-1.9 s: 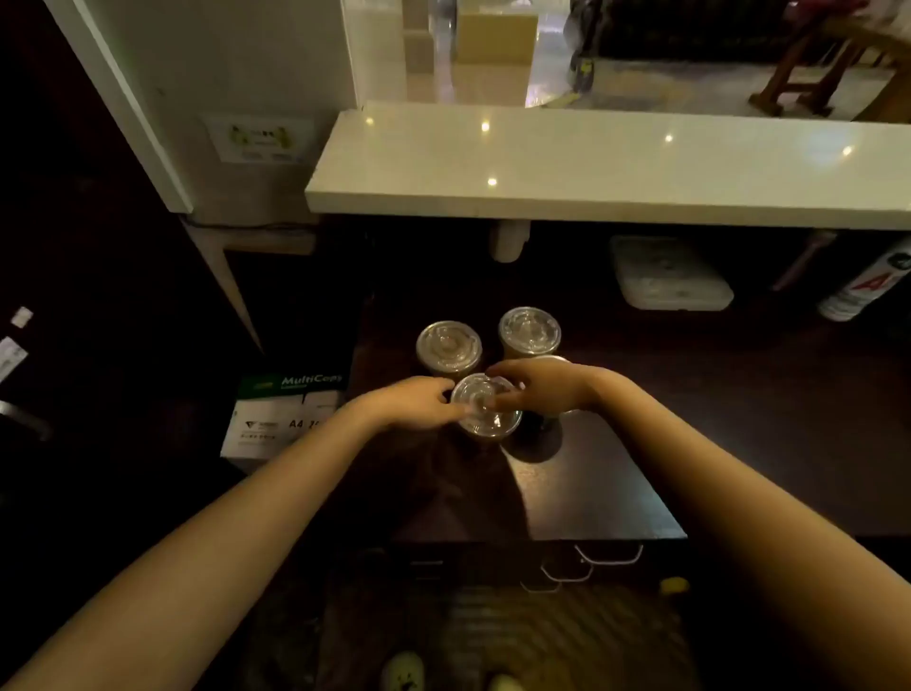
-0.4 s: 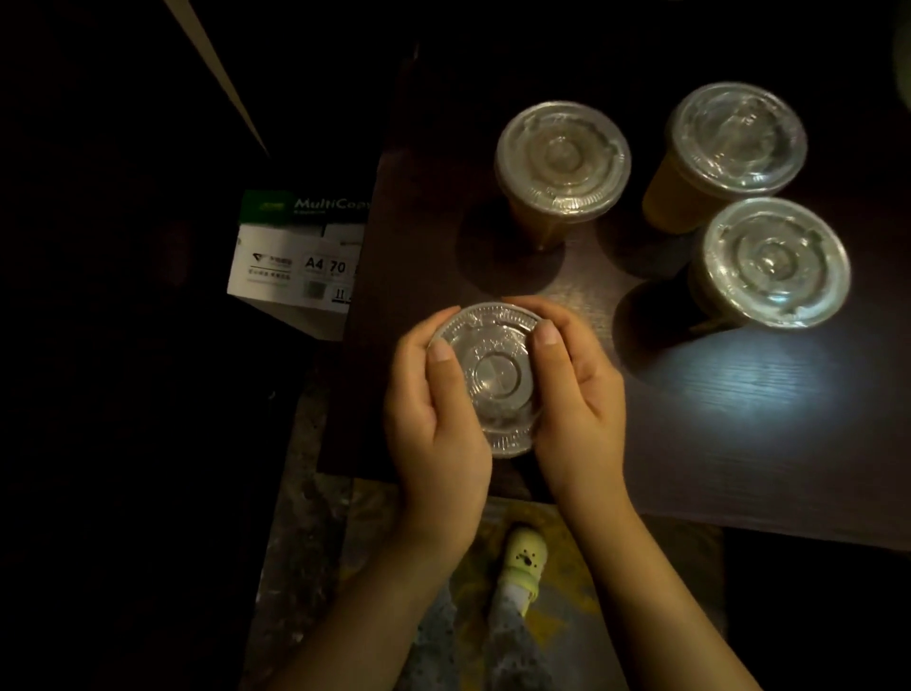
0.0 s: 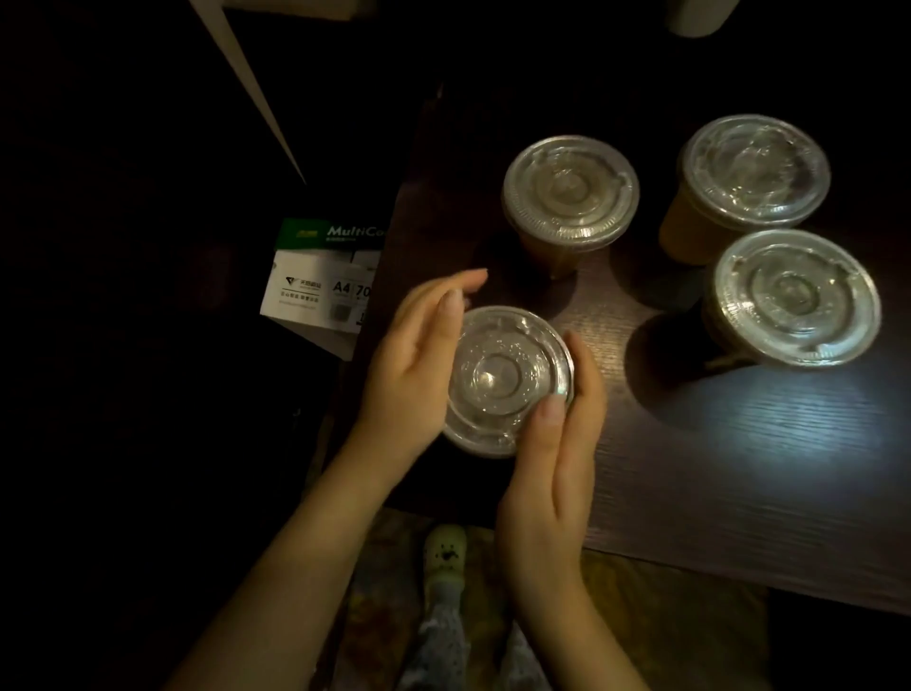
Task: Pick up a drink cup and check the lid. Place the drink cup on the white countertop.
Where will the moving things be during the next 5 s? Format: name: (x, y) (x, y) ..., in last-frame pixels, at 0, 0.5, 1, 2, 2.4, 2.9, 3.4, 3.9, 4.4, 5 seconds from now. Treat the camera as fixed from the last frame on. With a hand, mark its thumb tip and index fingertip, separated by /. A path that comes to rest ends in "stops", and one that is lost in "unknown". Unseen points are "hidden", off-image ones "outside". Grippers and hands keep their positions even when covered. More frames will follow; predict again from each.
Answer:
lidded plastic cup of reddish-brown drink: (501, 382) (490, 378) (495, 381) (506, 379) (523, 352) (527, 350) hidden hidden hidden hidden
left hand: (457, 294)/(485, 270) (451, 362)/(442, 305) (469, 311)/(491, 268) (521, 307)/(487, 266) (553, 306)/(507, 237) (572, 316)/(519, 247) unknown
right hand: (546, 389)/(569, 328) (507, 318)/(480, 295) (546, 412)/(559, 340) (465, 446)/(510, 354) (476, 410)/(523, 317) (474, 403)/(504, 316) unknown

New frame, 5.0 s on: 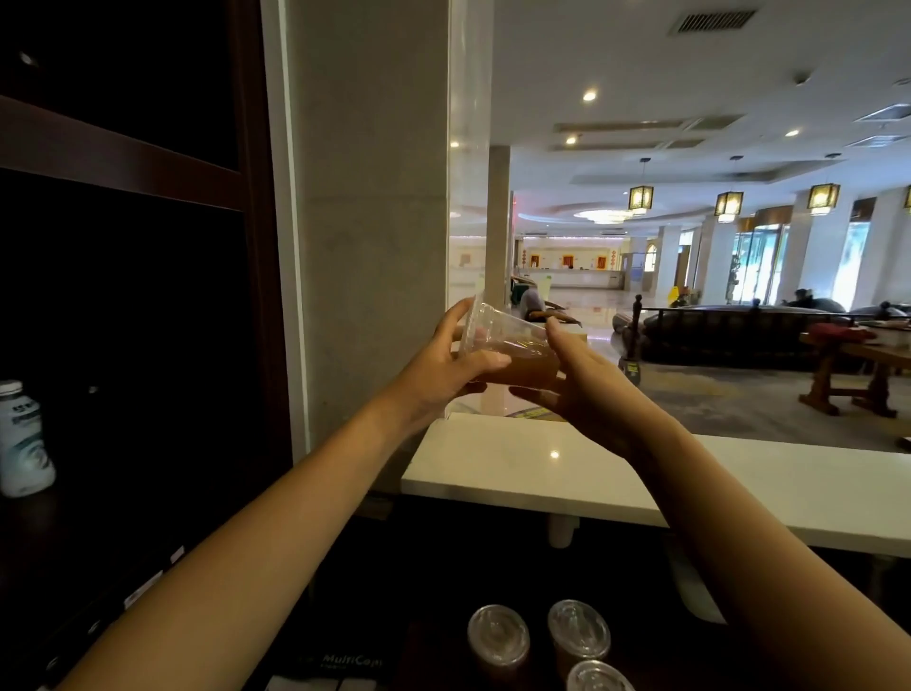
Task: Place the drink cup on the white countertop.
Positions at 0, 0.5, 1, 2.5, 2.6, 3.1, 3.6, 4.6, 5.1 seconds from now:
lidded plastic cup of reddish-brown drink: (510, 348) (506, 349) (527, 351) (535, 368) (544, 369) (560, 369) (668, 477) outside outside
lidded plastic cup of dark drink: (599, 680) (599, 680) (599, 680) (599, 680) (599, 680) (599, 680) (599, 680) outside outside
left hand: (506, 352)/(485, 297) (506, 333)/(507, 329) (535, 380)/(503, 296) (519, 355)/(531, 362) (528, 348)/(539, 351) (567, 335)/(571, 330) (682, 474)/(661, 408) outside/(635, 673) outside/(631, 673)
right hand: (534, 330)/(515, 332) (521, 376)/(532, 322) (556, 346)/(533, 345) (549, 336)/(545, 348) (564, 327)/(554, 339) (560, 380)/(552, 351) (680, 477)/(667, 414) outside/(808, 670) outside/(829, 689)

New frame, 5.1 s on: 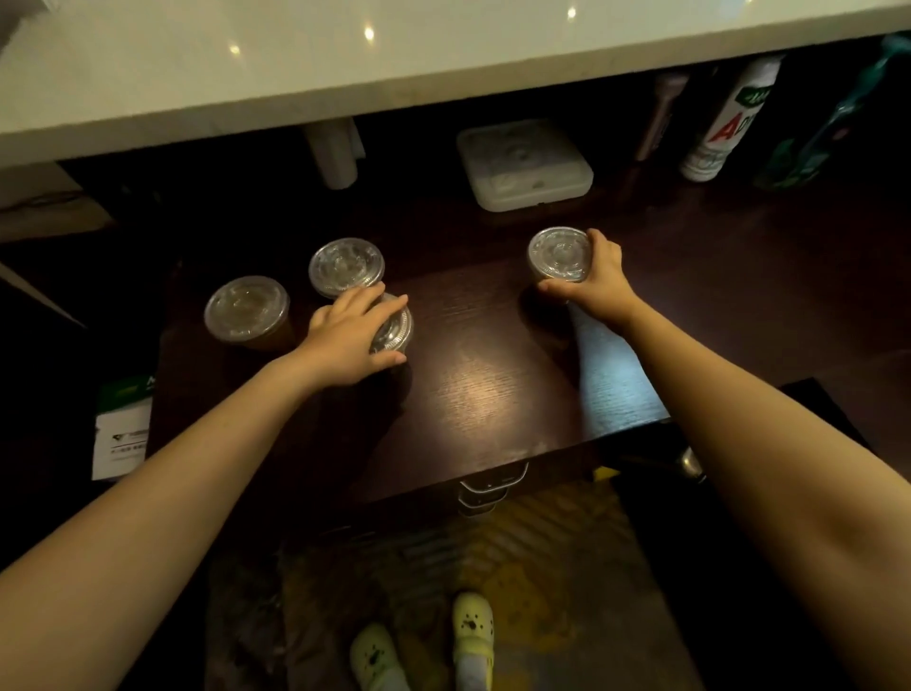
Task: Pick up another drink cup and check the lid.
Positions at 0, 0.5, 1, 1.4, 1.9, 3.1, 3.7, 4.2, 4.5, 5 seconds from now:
lidded plastic cup of dark drink: (386, 329) (375, 345) (281, 424) (267, 427) (274, 424) (253, 423) (259, 423) (260, 426) (252, 434) (248, 412)
left hand: (404, 354)/(403, 289) (393, 372)/(392, 304) (294, 460)/(282, 365) (216, 416)/(213, 389) (202, 414)/(218, 393) (200, 405)/(207, 379) (248, 395)/(240, 371) (254, 399)/(240, 363) (220, 379)/(232, 375) (241, 385)/(218, 360)
right hand: (541, 286)/(590, 232) (485, 284)/(514, 214) (291, 437)/(304, 378) (239, 394)/(245, 377) (268, 391)/(252, 386) (244, 394)/(239, 375) (236, 487)/(252, 412) (231, 476)/(240, 404) (223, 494)/(246, 424) (199, 467)/(243, 404)

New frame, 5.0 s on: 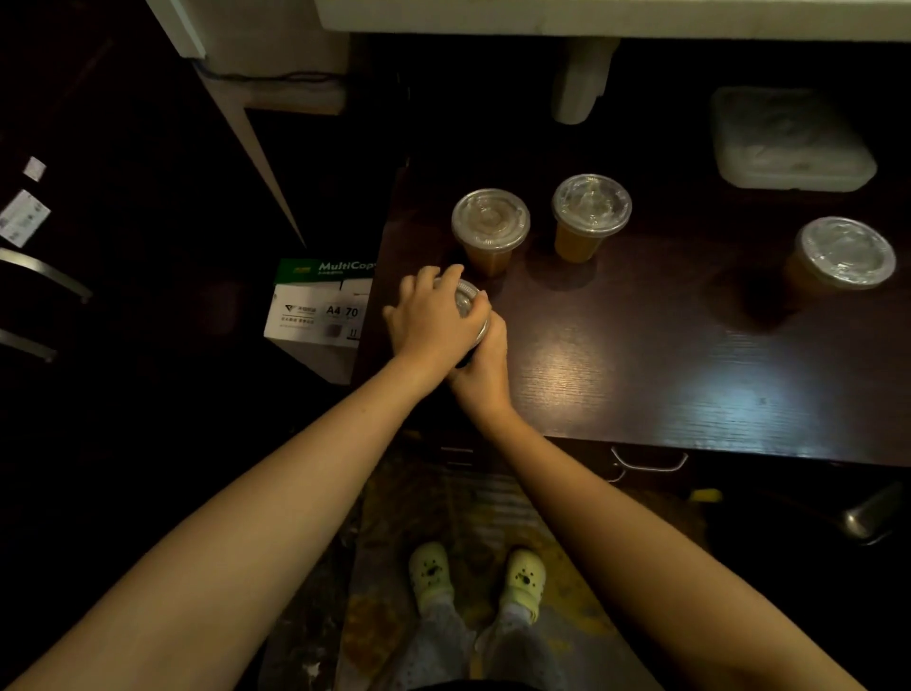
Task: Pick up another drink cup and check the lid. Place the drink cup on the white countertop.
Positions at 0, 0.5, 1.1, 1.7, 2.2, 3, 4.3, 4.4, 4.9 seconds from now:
lidded plastic cup of dark drink: (460, 318) (461, 318) (485, 127) outside hidden outside outside outside outside
left hand: (479, 290)/(455, 261) (482, 290)/(459, 258) (522, 32)/(505, 19) unknown
right hand: (424, 352)/(462, 309) (445, 360)/(459, 306) (457, 197)/(487, 113) unknown

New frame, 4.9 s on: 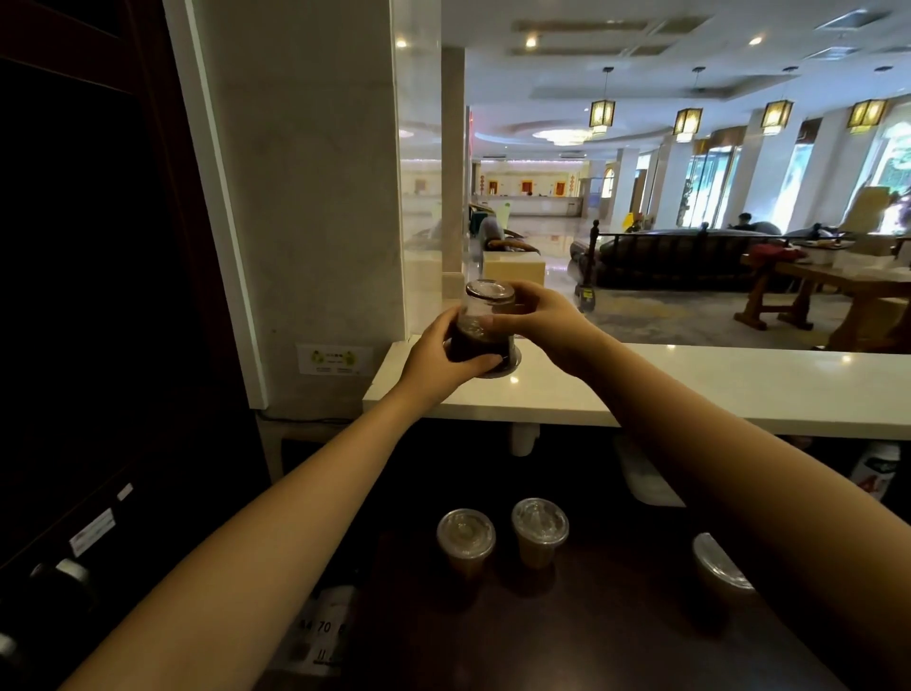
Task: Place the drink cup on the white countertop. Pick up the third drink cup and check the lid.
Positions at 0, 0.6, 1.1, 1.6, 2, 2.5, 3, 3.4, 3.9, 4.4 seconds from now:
lidded plastic cup of dark drink: (487, 328) (498, 328) (499, 319) (497, 304) (493, 345) (540, 395) (573, 423) (618, 497) (634, 543) (636, 548)
lidded plastic cup of amber drink: (538, 531) (538, 531) (538, 531) (538, 531) (538, 531) (538, 531) (538, 531) (538, 531) (546, 527) (549, 546)
left hand: (495, 350)/(470, 308) (508, 350)/(491, 321) (481, 307)/(499, 322) (500, 295)/(524, 244) (497, 339)/(494, 289) (561, 394)/(532, 329) (564, 437)/(551, 382) (562, 518)/(547, 501) (570, 533)/(538, 488) (567, 578)/(545, 515)
right hand: (482, 322)/(484, 290) (489, 321)/(492, 305) (499, 299)/(499, 297) (516, 310)/(480, 315) (518, 337)/(492, 334) (524, 375)/(533, 369) (564, 419)/(566, 381) (610, 498)/(610, 463) (629, 562)/(633, 512) (628, 569)/(633, 518)

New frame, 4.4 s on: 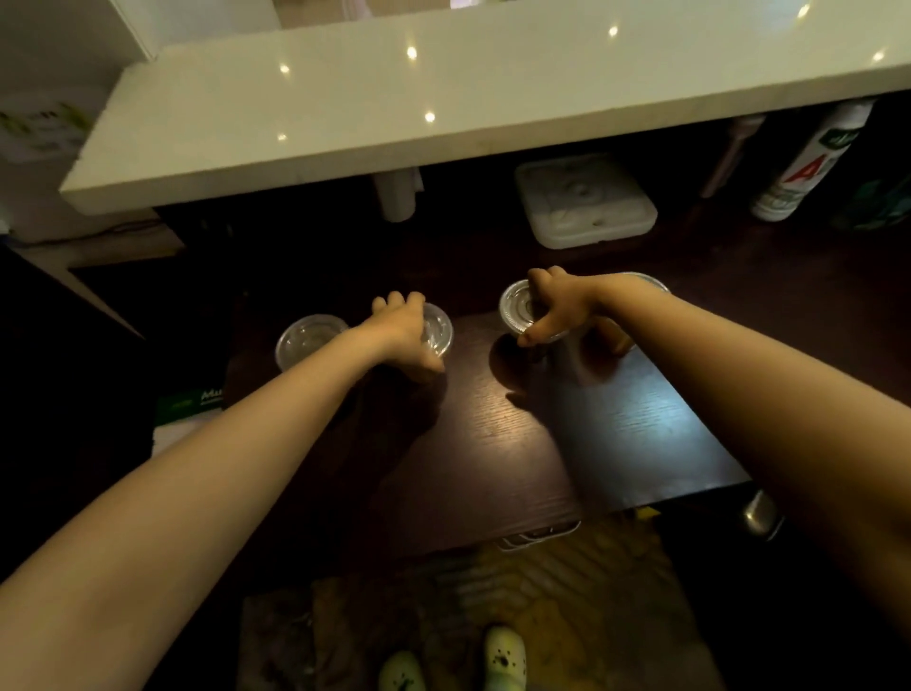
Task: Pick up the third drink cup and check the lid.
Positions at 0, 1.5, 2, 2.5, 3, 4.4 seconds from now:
lidded plastic cup of amber drink: (423, 338) (298, 467) (298, 461) (293, 467) (279, 479) (293, 446)
left hand: (447, 368)/(420, 298) (255, 455)/(265, 429) (231, 408)/(260, 403) (255, 464)/(261, 439) (251, 414)/(264, 403) (310, 424)/(271, 384)
right hand: (518, 342)/(529, 275) (304, 420)/(282, 421) (324, 464)/(329, 425) (298, 426)/(276, 419) (287, 519)/(309, 458) (269, 496)/(298, 431)

